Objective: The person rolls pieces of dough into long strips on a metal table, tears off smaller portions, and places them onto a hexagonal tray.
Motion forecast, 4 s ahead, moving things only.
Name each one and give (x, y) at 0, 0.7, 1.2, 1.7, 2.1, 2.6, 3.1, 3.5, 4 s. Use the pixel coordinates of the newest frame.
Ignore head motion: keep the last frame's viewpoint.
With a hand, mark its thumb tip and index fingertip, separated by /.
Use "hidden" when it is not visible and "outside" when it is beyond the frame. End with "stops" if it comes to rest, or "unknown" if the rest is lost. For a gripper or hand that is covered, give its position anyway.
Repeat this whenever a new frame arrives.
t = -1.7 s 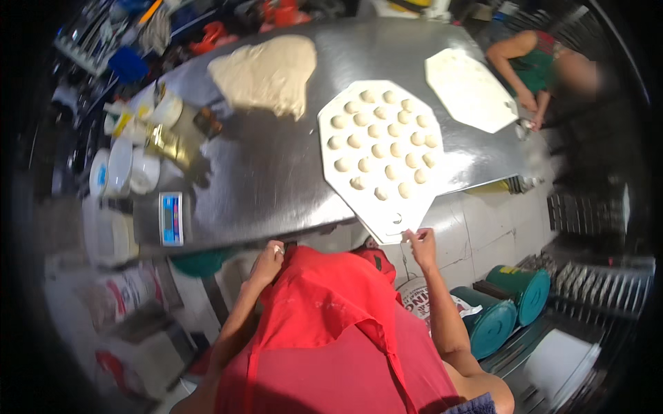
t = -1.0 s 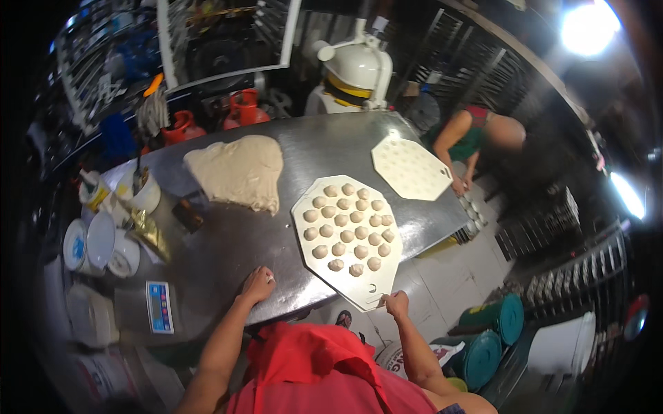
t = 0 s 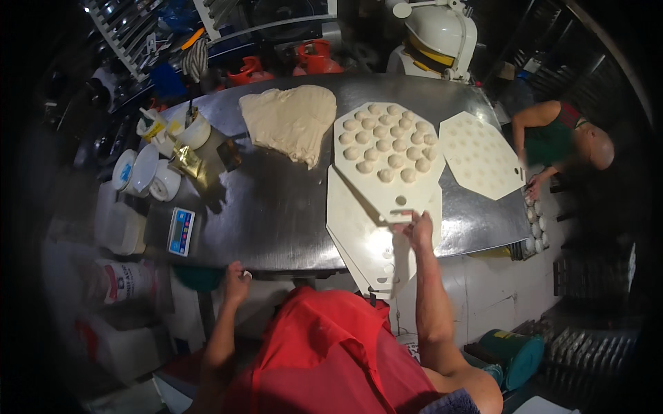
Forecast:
white tray filled with dough balls: (388, 155) (389, 129) (394, 111) stops
white dimpled polygonal tray: (480, 155) (480, 155) (480, 155) (480, 155) (480, 155) (385, 225) (384, 238) (387, 236) (387, 223)
left hand: (249, 275)/(238, 261) (273, 239)/(244, 223) (281, 245)/(253, 223) (268, 259)/(258, 230) (262, 253)/(254, 230) (316, 259)/(303, 239) (323, 255)/(309, 248) (338, 248)/(322, 243) (344, 229)/(336, 222)
right hand: (414, 212)/(409, 210) (423, 176)/(415, 176) (348, 210)/(351, 208) (233, 200)/(237, 200) (332, 251)/(337, 239) (419, 273)/(413, 274) (391, 294)/(389, 287) (407, 282)/(404, 284) (406, 273)/(411, 289)

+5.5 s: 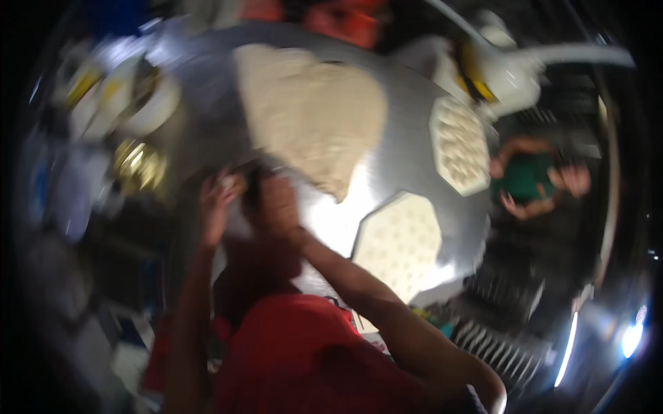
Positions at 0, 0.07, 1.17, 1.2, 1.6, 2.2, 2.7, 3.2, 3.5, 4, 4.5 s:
dough scraper with wooden handle: (252, 178) (255, 180) (238, 123) (234, 126) (379, 190) (318, 94) stops
long strip of dough: hidden hidden hidden hidden (291, 182) (300, 171) (271, 244) (271, 219) (263, 256) (266, 242) (271, 237)
left hand: (226, 176)/(227, 166) (226, 178)/(229, 168) (301, 155)/(291, 150) (297, 157)/(289, 152) (278, 205)/(263, 178) (302, 176)/(307, 149) (271, 269)/(278, 239) (271, 239)/(274, 220) (267, 268)/(272, 252) (267, 232)/(261, 206) (274, 234)/(274, 209)
right hand: (265, 197)/(275, 169) (263, 198)/(270, 173) (261, 123)/(258, 111) (252, 127)/(252, 119) (380, 187)/(383, 174) (325, 171)/(321, 182) (291, 262)/(297, 236) (278, 238)/(286, 224) (277, 267)/(288, 254) (274, 244)/(286, 222) (281, 241)/(292, 220)

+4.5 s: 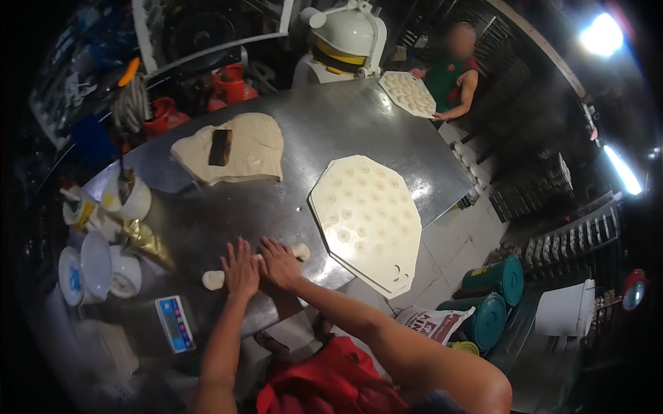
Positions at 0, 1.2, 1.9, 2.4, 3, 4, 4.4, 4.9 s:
long strip of dough: (257, 266) (254, 281) (258, 265) (267, 281) (252, 289) (261, 278) (240, 292) (218, 278)
left hand: (254, 260)/(244, 242) (273, 291)/(263, 270) (273, 249)/(260, 231) (304, 290)/(294, 265) (325, 241)/(304, 236) (288, 255)/(286, 244) (274, 278)/(278, 276) (213, 269)/(229, 275)
right hand: (261, 261)/(261, 242) (279, 283)/(280, 262) (279, 250)/(282, 229) (340, 292)/(339, 273) (402, 216)/(411, 209) (378, 224)/(390, 212) (278, 269)/(275, 260) (240, 295)/(238, 284)

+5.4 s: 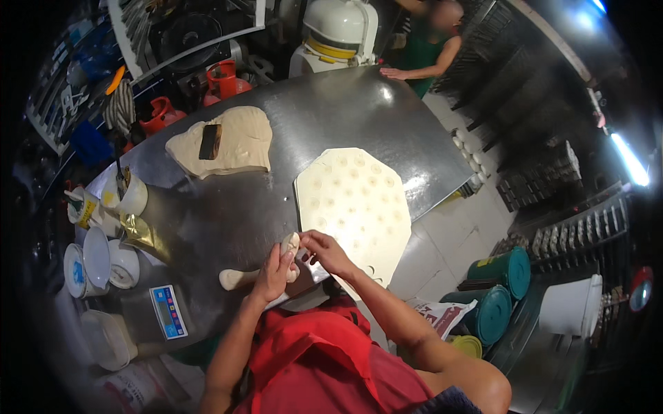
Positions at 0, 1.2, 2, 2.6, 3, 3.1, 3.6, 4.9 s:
long strip of dough: (271, 271) (277, 266) (274, 266) (274, 273) (264, 270) (258, 268) (280, 250) (265, 253)
small dough ball: hidden (331, 187) (328, 169) stops
small dough ball: hidden hidden (322, 222) (336, 192) (337, 179) stops
small dough ball: hidden hidden hidden hidden hidden hidden (351, 192) (345, 161)
left hand: (288, 252)/(290, 251) (304, 228)/(306, 220) (317, 234)/(315, 236) (300, 242)/(302, 235) (301, 241)/(294, 222) (296, 235)/(293, 219) (340, 219)/(332, 220) (304, 233)/(303, 216)
right hand: (301, 249)/(296, 237) (327, 188)/(325, 179) (314, 215)/(325, 211) (336, 199)/(337, 187) (306, 224)/(308, 217) (301, 229)/(301, 220) (334, 196)/(341, 193) (309, 226)/(308, 217)

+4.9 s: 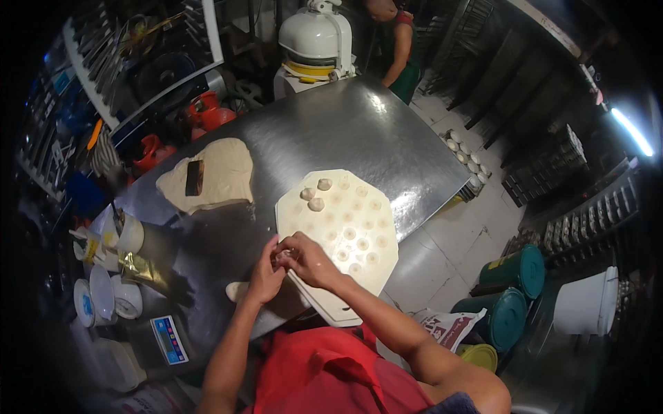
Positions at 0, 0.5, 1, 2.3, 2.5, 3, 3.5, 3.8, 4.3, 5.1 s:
long strip of dough: (249, 285) (258, 285) (262, 280) (279, 273) (282, 268) (275, 270) (312, 242) (308, 245) (299, 257) (315, 262)
small dough ball: hidden (294, 239) (334, 197) stops
small dough ball: hidden hidden hidden hidden hidden (309, 243) (344, 218) (359, 189) stops
small dough ball: hidden hidden hidden hidden hidden hidden hidden hidden (323, 234) (356, 203)
left hand: (283, 263)/(282, 247) (310, 253)/(309, 247) (288, 265)/(281, 245) (302, 257)/(302, 242) (303, 256)/(297, 238) (308, 255)/(307, 254) (321, 238)/(317, 233) (309, 243)/(307, 224) (319, 250)/(317, 253) (315, 252)/(311, 231)
right hand: (284, 258)/(282, 249) (286, 249)/(296, 242) (332, 199)/(334, 195) (343, 188)/(345, 182) (332, 192)/(335, 192) (303, 239)/(312, 235) (335, 224)/(335, 216) (355, 196)/(359, 188) (321, 228)/(330, 226) (348, 210)/(353, 202)

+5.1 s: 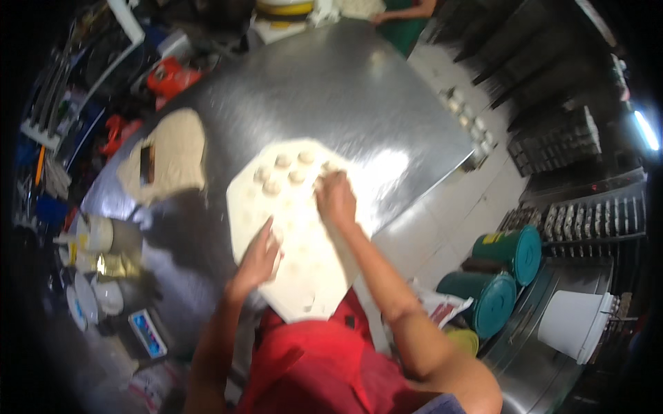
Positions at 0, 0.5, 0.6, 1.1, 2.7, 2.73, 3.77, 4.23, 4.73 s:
long strip of dough: (271, 257) (272, 264) (272, 267) (269, 256) (205, 267) (212, 271) (203, 255) (215, 265) (223, 262)
small dough ball: hidden (292, 246) (296, 245) (340, 201) (345, 183) stops
left hand: (271, 245)/(267, 219) (289, 258)/(289, 253) (291, 261)/(288, 256) (279, 245)/(276, 235) (212, 271)/(208, 255) (214, 276)/(208, 261) (191, 232)/(174, 220) (227, 255)/(214, 237) (221, 263)/(222, 261)
right hand: (313, 190)/(320, 179) (280, 245)/(295, 237) (276, 247)/(292, 241) (334, 205)/(334, 194) (309, 205)/(312, 199) (306, 206)/(309, 201) (311, 219)/(310, 198) (277, 313)/(269, 303) (255, 328)/(264, 321)

